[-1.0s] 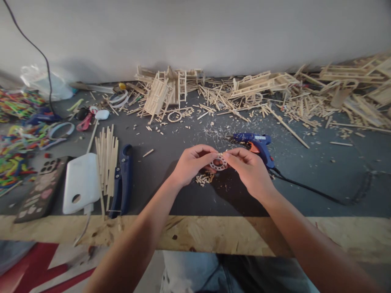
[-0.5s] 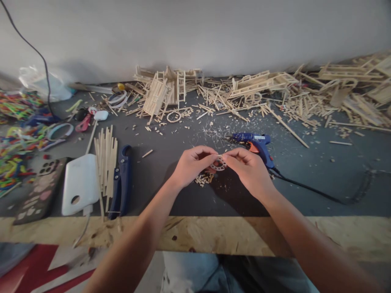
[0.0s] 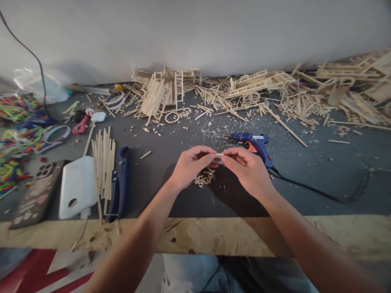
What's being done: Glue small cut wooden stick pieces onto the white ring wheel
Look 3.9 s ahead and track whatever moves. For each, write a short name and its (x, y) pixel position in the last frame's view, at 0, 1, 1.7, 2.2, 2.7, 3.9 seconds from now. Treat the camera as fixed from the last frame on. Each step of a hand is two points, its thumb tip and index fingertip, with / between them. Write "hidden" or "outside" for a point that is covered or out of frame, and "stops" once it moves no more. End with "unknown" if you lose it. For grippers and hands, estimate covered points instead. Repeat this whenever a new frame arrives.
white ring wheel: (218, 159) (220, 161) (219, 160) (211, 153) (210, 153) (206, 151)
blue hot glue gun with orange trigger: (255, 142) (255, 142) (255, 142) (255, 142) hidden (248, 150)
left hand: (216, 155)/(215, 155) (220, 159)/(220, 158) (219, 158)/(219, 157) (207, 146)/(207, 148) (205, 147)/(205, 148) (202, 143)/(203, 146)
right hand: (222, 158)/(220, 157) (224, 158)/(224, 160) (223, 158)/(222, 158) (266, 136)/(268, 140) unknown

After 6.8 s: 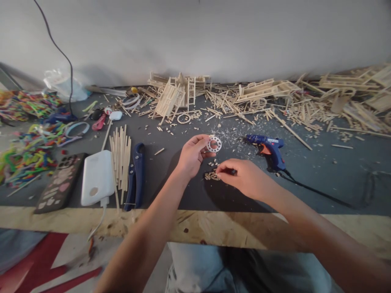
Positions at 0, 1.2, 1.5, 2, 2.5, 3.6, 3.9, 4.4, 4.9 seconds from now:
white ring wheel: (214, 144) (229, 160) (229, 160) (229, 161) (229, 160) (229, 158) (229, 156) stops
small cut wooden stick piece: (216, 173) (234, 155) stops
left hand: (209, 138)/(208, 139) (228, 152)/(227, 153) (229, 153)/(227, 154) (229, 153)/(227, 154) (229, 153)/(227, 154) (228, 151)/(225, 153) (227, 150)/(225, 152) (232, 153)/(231, 152) (233, 154)/(231, 153)
right hand: (219, 176)/(215, 179) (236, 155)/(234, 156) (236, 156)/(234, 157) (236, 155)/(235, 158) (237, 154)/(236, 158) (235, 154)/(232, 155) (234, 155)/(233, 156) (235, 154)/(234, 154) (235, 154)/(236, 157)

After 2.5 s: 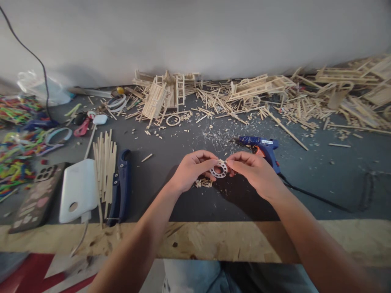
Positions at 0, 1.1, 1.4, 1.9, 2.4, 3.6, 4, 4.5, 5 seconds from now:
white ring wheel: (219, 168) (219, 166) (220, 164) (221, 163) (223, 165) (218, 160) (219, 160) (211, 151) (206, 149)
blue hot glue gun with orange trigger: (263, 147) (263, 147) (263, 147) (263, 147) (263, 147) (263, 147) (263, 147) (263, 147) (271, 138)
left hand: (219, 161)/(217, 162) (218, 158)/(215, 160) (216, 158)/(215, 159) (222, 161)/(222, 159) (223, 162)/(222, 160) (216, 155)/(217, 154) (215, 156)/(217, 152) (208, 151)/(206, 148) (205, 149)/(202, 145)
right hand: (227, 161)/(227, 166) (225, 162)/(223, 162) (224, 163)/(224, 162) (225, 162)/(224, 161) (226, 161)/(227, 164) (221, 162)/(221, 158) (222, 162)/(222, 160) (278, 137)/(283, 137) (270, 149)/(282, 141)

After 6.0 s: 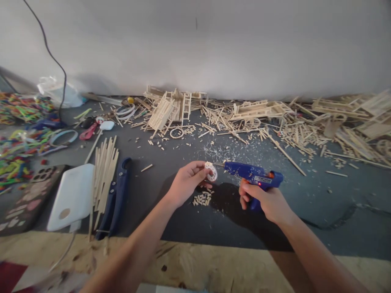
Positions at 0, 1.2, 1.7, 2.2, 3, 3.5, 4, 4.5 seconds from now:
white ring wheel: (211, 172) (211, 171) (208, 168) (200, 160) (202, 162) (206, 165) (215, 175) (219, 178)
blue hot glue gun with orange trigger: (257, 177) (254, 177) (263, 167) (259, 170) stops
small cut wooden stick piece: hidden hidden hidden hidden hidden (216, 189) (227, 174) (229, 175)
left hand: (211, 168)/(212, 169) (211, 168)/(212, 169) (208, 166)/(208, 167) (199, 159)/(197, 158) (201, 161)/(199, 160) (205, 164)/(203, 163) (214, 173)/(213, 171) (217, 178)/(215, 174)
right hand: (240, 184)/(243, 191) (240, 186)/(246, 194) (250, 170)/(254, 178) (260, 177)/(257, 176) (209, 204)/(208, 206) (216, 193)/(221, 195) (229, 178)/(226, 172) (230, 177)/(229, 175)

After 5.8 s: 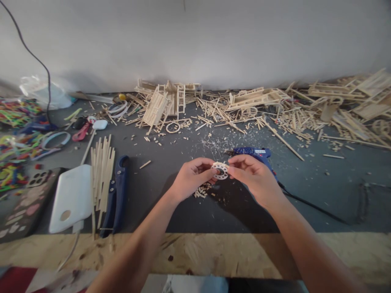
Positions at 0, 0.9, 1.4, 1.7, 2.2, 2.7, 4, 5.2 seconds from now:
white ring wheel: (220, 170) (220, 173) (221, 173) (221, 174) (220, 171) (215, 170) (206, 159) (208, 162)
left hand: (218, 170)/(216, 167) (219, 171)/(221, 168) (220, 171)/(222, 170) (219, 170)/(222, 170) (218, 168)/(220, 167) (214, 165)/(214, 163) (204, 154)/(205, 154) (203, 158)/(206, 162)
right hand: (228, 169)/(227, 164) (224, 171)/(223, 173) (224, 172)/(223, 174) (224, 172)/(223, 174) (221, 174)/(222, 172) (230, 168)/(231, 166) (253, 160)/(252, 160) unknown

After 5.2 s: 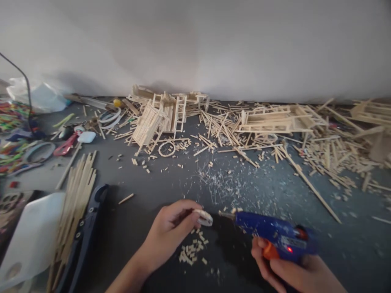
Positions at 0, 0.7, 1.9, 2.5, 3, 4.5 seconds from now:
white ring wheel: (203, 217) (203, 213) (214, 234) (211, 231) (211, 230) (207, 232)
blue hot glue gun with orange trigger: hidden (276, 234) (271, 245) (271, 244) (271, 242) (290, 221)
left hand: (198, 212)/(202, 214) (199, 210)/(200, 203) (210, 232)/(210, 223) (206, 228)/(207, 221) (206, 227)/(207, 220) (202, 229)/(205, 219)

